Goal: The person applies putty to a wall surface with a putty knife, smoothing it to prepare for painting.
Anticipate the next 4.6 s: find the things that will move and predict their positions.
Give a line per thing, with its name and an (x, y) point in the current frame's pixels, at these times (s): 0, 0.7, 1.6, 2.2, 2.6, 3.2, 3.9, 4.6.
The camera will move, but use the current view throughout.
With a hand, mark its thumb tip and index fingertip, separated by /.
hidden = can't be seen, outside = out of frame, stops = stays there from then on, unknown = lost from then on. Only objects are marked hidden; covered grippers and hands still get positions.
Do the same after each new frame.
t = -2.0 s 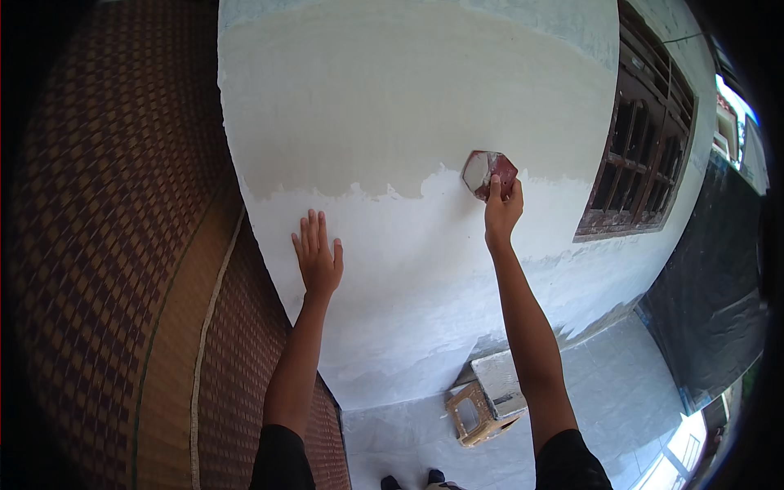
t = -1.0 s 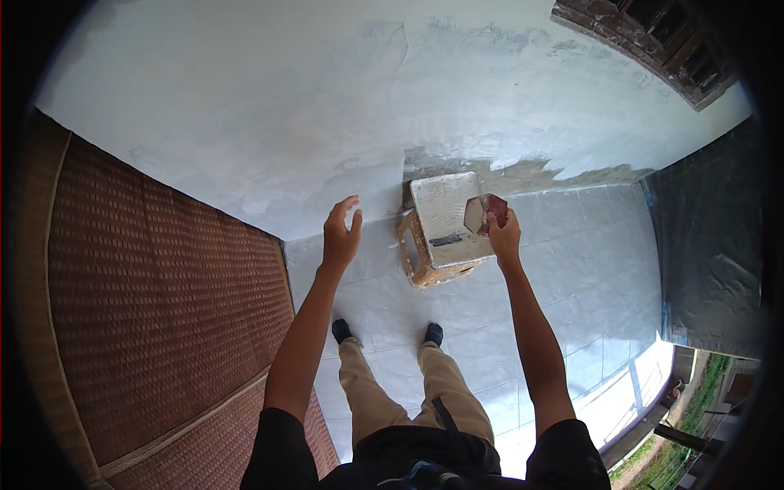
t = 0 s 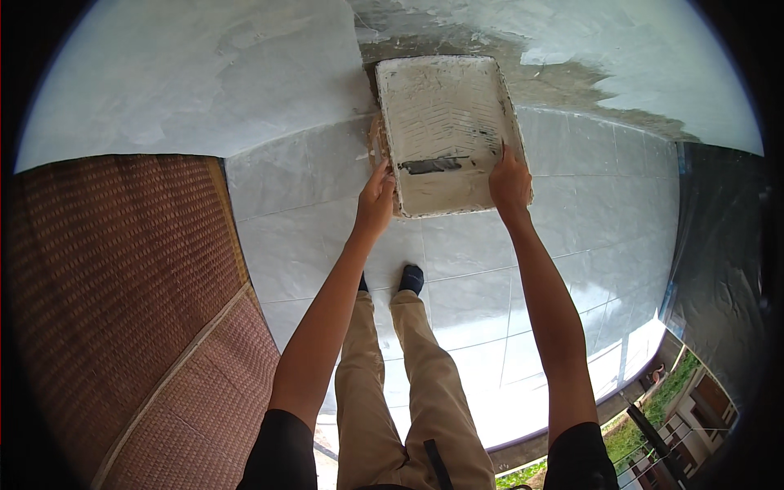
red plastic putty scraper: (505, 159) (430, 154) (427, 157) (421, 162) (414, 174) (425, 171) (422, 169) (431, 170)
right hand: (502, 161)/(503, 147) (431, 162)/(434, 156) (433, 159)/(437, 151) (426, 166)/(429, 160) (418, 178)/(422, 171) (428, 170)/(431, 163) stops

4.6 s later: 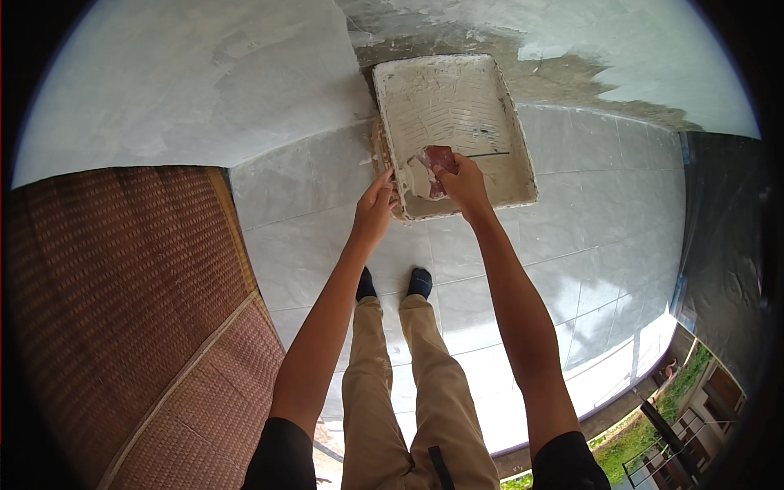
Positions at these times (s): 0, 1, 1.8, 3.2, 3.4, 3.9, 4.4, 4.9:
red plastic putty scraper: (432, 171) (428, 173) (431, 172) (370, 57) outside hidden hidden hidden
left hand: (387, 183)/(392, 169) (385, 183)/(391, 169) (386, 180)/(392, 167) (176, 65)/(219, 25) unknown
right hand: (433, 168)/(436, 161) (432, 170)/(432, 166) (435, 169)/(436, 164) (400, 48)/(376, 41) unknown

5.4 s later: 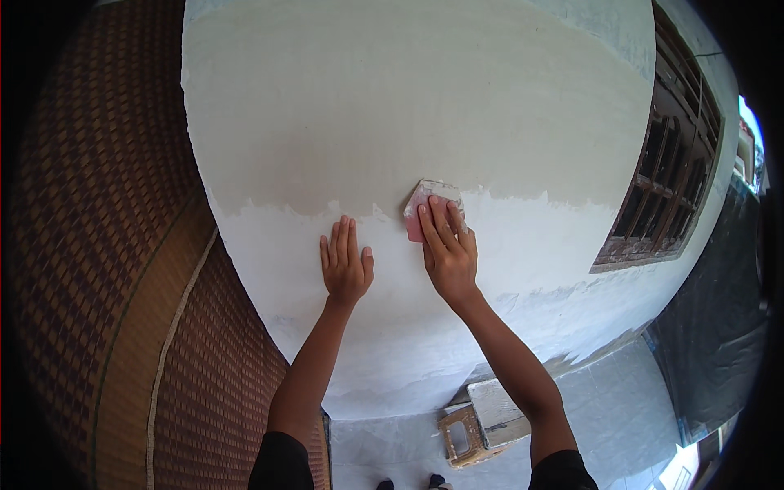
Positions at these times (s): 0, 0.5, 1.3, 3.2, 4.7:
red plastic putty scraper: (432, 209) (436, 217) (438, 241) (469, 198) (535, 198)
right hand: (431, 232)/(425, 208) (442, 240)/(427, 217) (440, 265)/(427, 242) (473, 197)/(481, 192) (536, 196)/(538, 194)

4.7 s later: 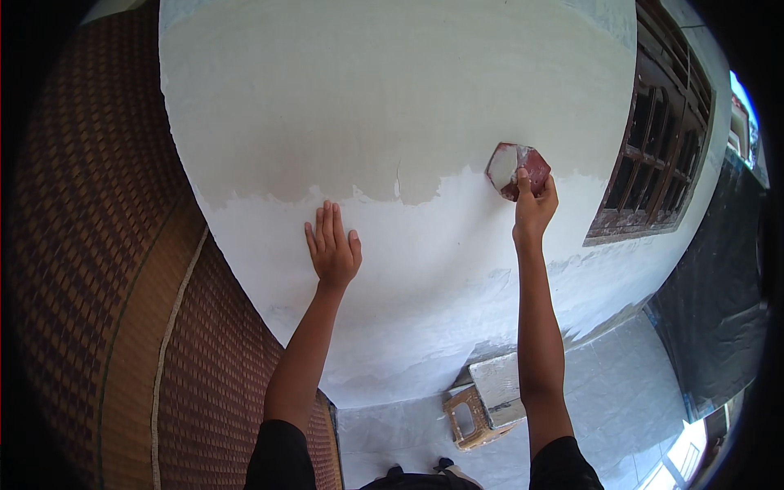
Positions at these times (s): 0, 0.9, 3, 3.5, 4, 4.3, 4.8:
red plastic putty scraper: (517, 171) (437, 178) (496, 169) (447, 159) (437, 178) (471, 172) (421, 180)
right hand: (517, 168)/(520, 167) (441, 178)/(449, 171) (502, 166)/(503, 165) (452, 157)/(458, 154) (443, 177)/(448, 172) (476, 171)/(480, 170) (434, 178)/(439, 173)

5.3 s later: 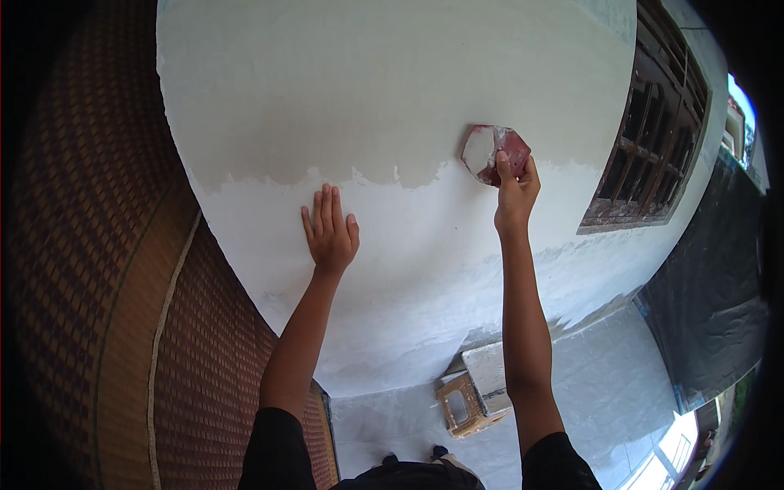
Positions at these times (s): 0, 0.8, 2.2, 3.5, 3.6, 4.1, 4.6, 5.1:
red plastic putty scraper: (495, 156) (485, 146) (530, 294) (516, 385) (515, 386) (507, 389) (487, 395) (488, 396)
left hand: (349, 216)/(333, 190) (350, 216)/(334, 190) (454, 312)/(449, 300) (474, 405)/(467, 396) stops
right hand: (499, 150)/(501, 146) (488, 144)/(491, 139) (536, 291)/(534, 285) (520, 384)/(521, 378) (519, 385)/(521, 379) (509, 388)/(512, 383) (489, 393)/(492, 391) (489, 396)/(492, 394)

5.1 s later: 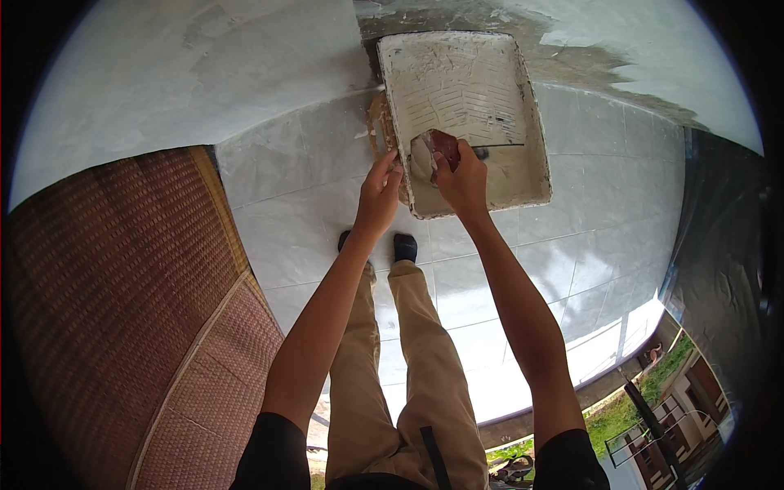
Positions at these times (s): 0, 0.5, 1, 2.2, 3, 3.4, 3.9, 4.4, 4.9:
red plastic putty scraper: (434, 156) (432, 165) (436, 168) outside hidden hidden hidden hidden hidden
right hand: (436, 155)/(447, 151) (436, 162)/(445, 155) (439, 162)/(439, 157) outside unknown

